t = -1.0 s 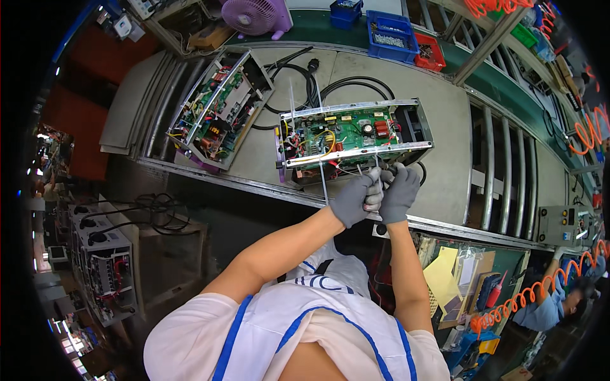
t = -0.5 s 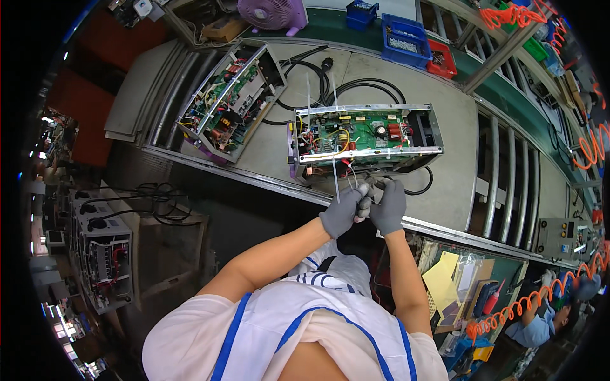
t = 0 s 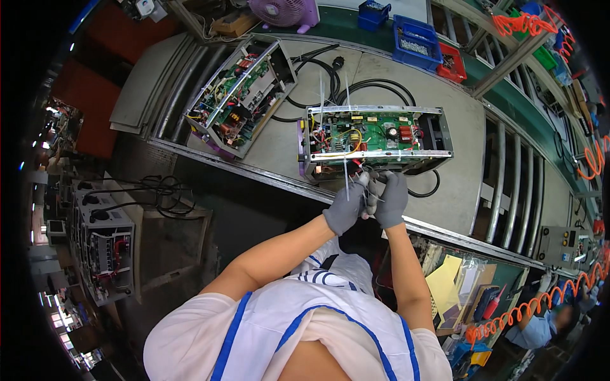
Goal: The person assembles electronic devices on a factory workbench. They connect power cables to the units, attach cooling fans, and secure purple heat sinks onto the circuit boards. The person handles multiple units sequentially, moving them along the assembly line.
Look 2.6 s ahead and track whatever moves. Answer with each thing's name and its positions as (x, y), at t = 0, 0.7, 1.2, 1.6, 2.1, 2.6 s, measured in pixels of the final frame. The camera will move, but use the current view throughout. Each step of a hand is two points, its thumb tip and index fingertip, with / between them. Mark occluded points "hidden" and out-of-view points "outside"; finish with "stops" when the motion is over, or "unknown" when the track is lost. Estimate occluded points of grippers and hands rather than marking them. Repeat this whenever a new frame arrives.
open electronic unit with green circuit board and purple front: (376, 141) (376, 141) (376, 141) (381, 142) (379, 151) (374, 154)
black-handled wire cutters: (377, 176) (368, 187) (358, 180) (361, 155) (350, 150) (358, 118)
white cable tie offcuts: (367, 191) (350, 187) (342, 175) (311, 122) (336, 121) (327, 101)
left hand: (364, 175)/(372, 189) (349, 182)/(358, 191) (346, 181)/(352, 187) (312, 116)/(315, 112) (337, 120)/(341, 122) (328, 95)/(335, 96)
right hand: (377, 188)/(386, 174) (362, 195)/(375, 182) (351, 192)/(364, 179) (371, 169)/(377, 130) (359, 166)/(361, 130) (372, 130)/(369, 102)

